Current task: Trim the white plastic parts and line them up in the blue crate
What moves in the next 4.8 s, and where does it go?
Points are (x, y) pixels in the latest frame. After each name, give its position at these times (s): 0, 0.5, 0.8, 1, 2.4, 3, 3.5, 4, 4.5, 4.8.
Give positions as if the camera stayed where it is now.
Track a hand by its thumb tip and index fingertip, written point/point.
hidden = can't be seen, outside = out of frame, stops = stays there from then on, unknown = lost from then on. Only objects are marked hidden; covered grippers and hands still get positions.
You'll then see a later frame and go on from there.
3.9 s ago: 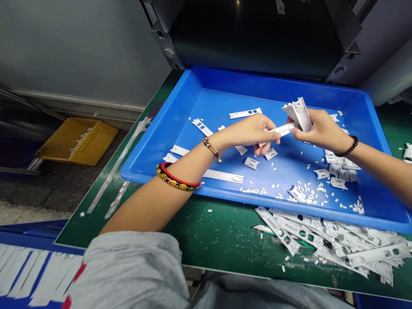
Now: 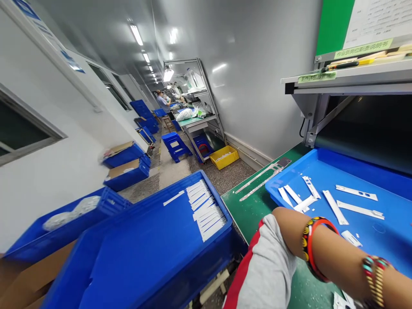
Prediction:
bunch of white plastic strips: hidden hidden outside outside outside outside outside outside outside (381, 240)
white plastic strip with holes: (356, 192) (356, 192) (356, 192) (356, 192) (388, 227) (398, 237) (400, 239) outside outside outside

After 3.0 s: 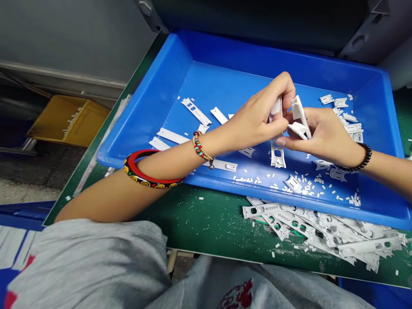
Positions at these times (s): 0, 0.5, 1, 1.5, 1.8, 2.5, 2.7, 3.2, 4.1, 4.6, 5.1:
bunch of white plastic strips: (299, 120) (299, 121) (319, 240) (288, 157) (269, 142) (301, 114) (292, 110) (303, 107) (291, 122) (289, 134) (298, 99)
white plastic strip with holes: (277, 137) (279, 138) (272, 218) (280, 217) stops
plain white plastic strip: (250, 117) (250, 117) (250, 117) (250, 117) (250, 114) (255, 116) (261, 126) (284, 121) hidden hidden hidden
plain white plastic strip: (223, 120) (223, 120) (223, 120) (223, 120) (223, 120) (223, 120) (223, 120) (223, 120) (261, 133) (281, 102) (282, 101)
left hand: (278, 114)/(287, 111) (276, 120)/(292, 105) (264, 112)/(275, 109) (246, 119)/(255, 105) (241, 122)/(249, 112) (245, 127)/(254, 122) (260, 132)/(268, 126) (267, 101)/(269, 104) (252, 125)/(260, 119) (266, 101)/(265, 104) (203, 102)/(193, 88)
right hand: (273, 143)/(290, 137) (274, 143)/(292, 139) (300, 246)/(291, 234) (282, 166)/(280, 158) (267, 149)/(257, 136) (298, 123)/(300, 122) (279, 121)/(279, 115) (288, 105)/(295, 113) (266, 132)/(283, 127) (271, 132)/(277, 129) (287, 108)/(298, 91)

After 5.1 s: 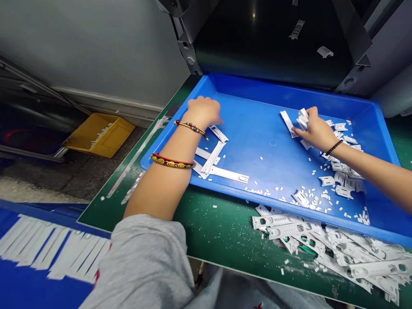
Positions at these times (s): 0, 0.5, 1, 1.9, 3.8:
bunch of white plastic strips: (303, 123) (286, 140) (286, 150) (296, 142) (320, 168)
plain white plastic strip: (288, 124) (271, 145) (270, 155) (267, 157) hidden
white plastic strip with holes: (218, 134) (230, 142) (241, 157) (275, 146) (279, 217)
left hand: (224, 124)/(216, 113) (230, 143)/(227, 130) (247, 146)/(251, 141) (272, 131)/(270, 127) (276, 154)/(279, 150)
right hand: (293, 130)/(302, 116) (283, 151)/(283, 138) (280, 160)/(282, 147) (279, 151)/(287, 140) (300, 180)/(302, 167)

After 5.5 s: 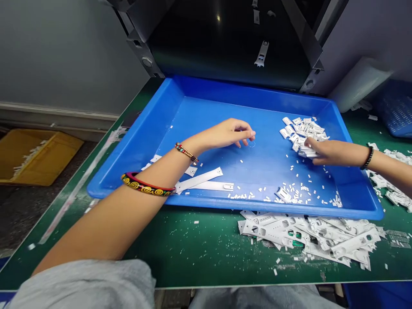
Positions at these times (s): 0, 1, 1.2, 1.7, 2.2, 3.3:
bunch of white plastic strips: hidden (293, 150) (291, 134) (356, 165) (237, 291) (189, 283)
left hand: (259, 135)/(253, 142) (244, 139)/(240, 143) (239, 128)/(238, 130) (293, 209)/(302, 148) (245, 269)/(246, 254) (228, 249)/(229, 240)

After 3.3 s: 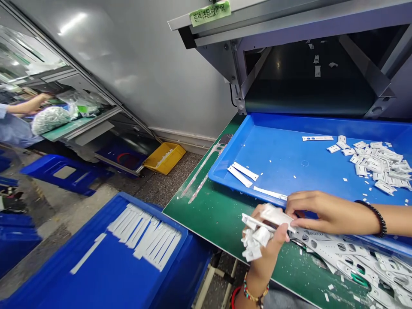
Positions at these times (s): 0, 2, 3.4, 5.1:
bunch of white plastic strips: (259, 237) (250, 244) (252, 260) (237, 255)
white plastic strip with holes: (317, 138) (317, 138) (296, 227) hidden
left hand: (287, 224)/(285, 224) (262, 217)/(257, 224) (278, 237)/(274, 235) (253, 231)/(248, 234)
right hand: (291, 226)/(294, 230) (281, 228)/(255, 201) (325, 249)/(303, 247) (381, 264)/(356, 252)

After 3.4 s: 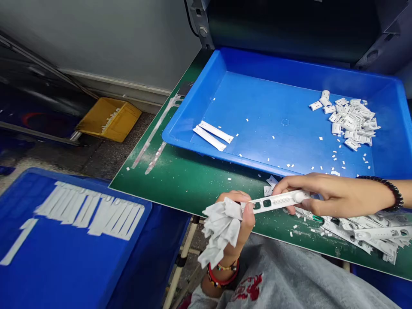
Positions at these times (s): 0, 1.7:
bunch of white plastic strips: (221, 229) (207, 223)
left hand: (250, 203)/(246, 201) (225, 197)/(219, 200)
right hand: (297, 208)/(275, 209) (334, 208)/(317, 203)

